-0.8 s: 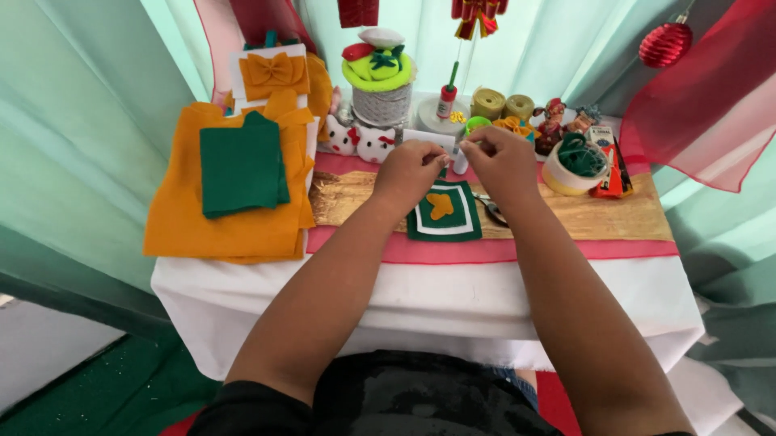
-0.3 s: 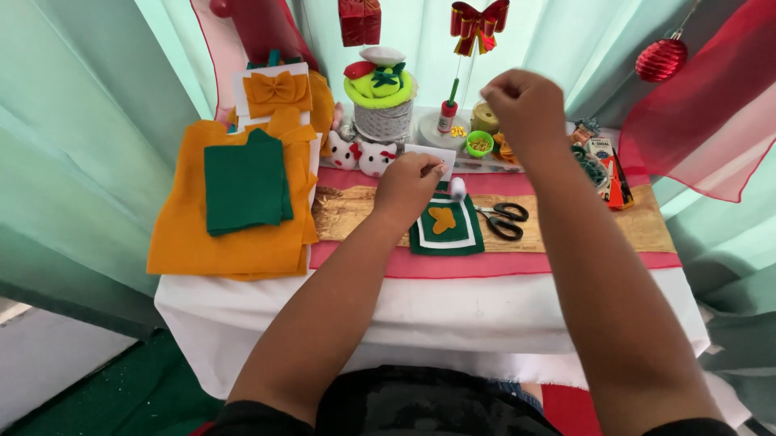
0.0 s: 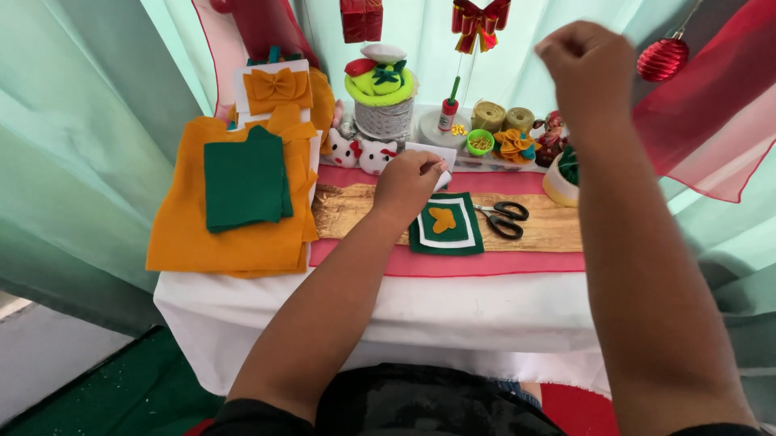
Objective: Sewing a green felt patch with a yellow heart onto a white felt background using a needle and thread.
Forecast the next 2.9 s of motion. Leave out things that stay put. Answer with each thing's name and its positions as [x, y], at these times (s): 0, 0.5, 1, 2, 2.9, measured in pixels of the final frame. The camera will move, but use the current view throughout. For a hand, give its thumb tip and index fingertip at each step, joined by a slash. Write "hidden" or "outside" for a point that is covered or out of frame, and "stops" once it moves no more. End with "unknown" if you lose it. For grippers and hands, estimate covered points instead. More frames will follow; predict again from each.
white thread spool: [443, 179] [412, 179] [384, 179] stops
needle with white thread: [446, 165] [445, 158] [458, 163] [457, 160] [464, 166]
left hand: [441, 163]/[444, 168] [441, 155]/[438, 177] [454, 157]/[459, 161] [456, 160]/[463, 160] [460, 166]/[465, 172]
right hand: [542, 46]/[539, 50] [694, 18]/[686, 33] [460, 165]/[460, 163] [466, 155]/[457, 155] [469, 166]/[468, 172]

